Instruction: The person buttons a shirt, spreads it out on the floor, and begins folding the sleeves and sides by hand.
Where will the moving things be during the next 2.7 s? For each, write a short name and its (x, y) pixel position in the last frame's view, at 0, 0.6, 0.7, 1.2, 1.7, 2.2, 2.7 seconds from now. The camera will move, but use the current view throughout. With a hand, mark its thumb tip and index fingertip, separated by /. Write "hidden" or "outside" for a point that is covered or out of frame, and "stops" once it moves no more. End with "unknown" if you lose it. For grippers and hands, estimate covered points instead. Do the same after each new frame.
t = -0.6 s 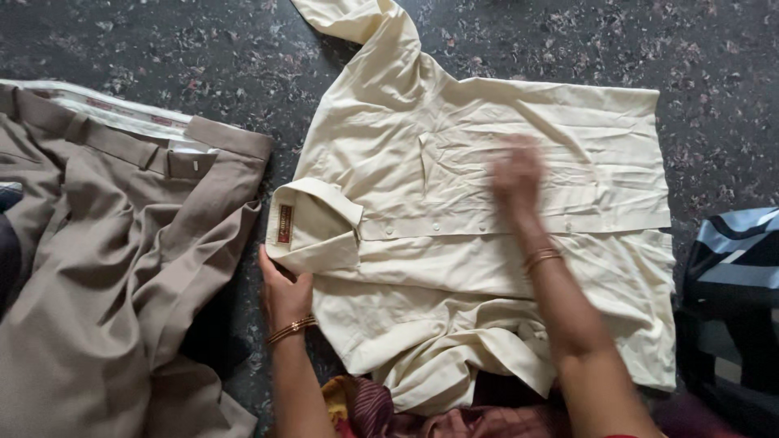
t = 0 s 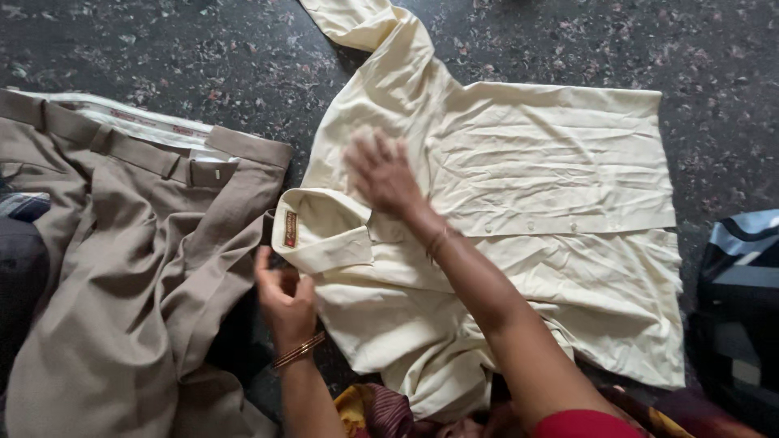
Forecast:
cream long-sleeved shirt: (484, 226) (476, 289) (473, 295) (495, 312) (487, 319) (467, 297) (488, 331)
left hand: (307, 278)/(263, 247) (344, 277)/(323, 252) (341, 279)/(320, 254) (356, 306)/(344, 276) (362, 303)/(359, 299) (328, 272)/(294, 250) (341, 293)/(338, 281)
right hand: (352, 183)/(346, 154) (407, 202)/(398, 190) (408, 186)/(411, 175) (476, 251)/(478, 244) (436, 125)/(442, 126) (402, 136)/(410, 101) (472, 266)/(469, 257)

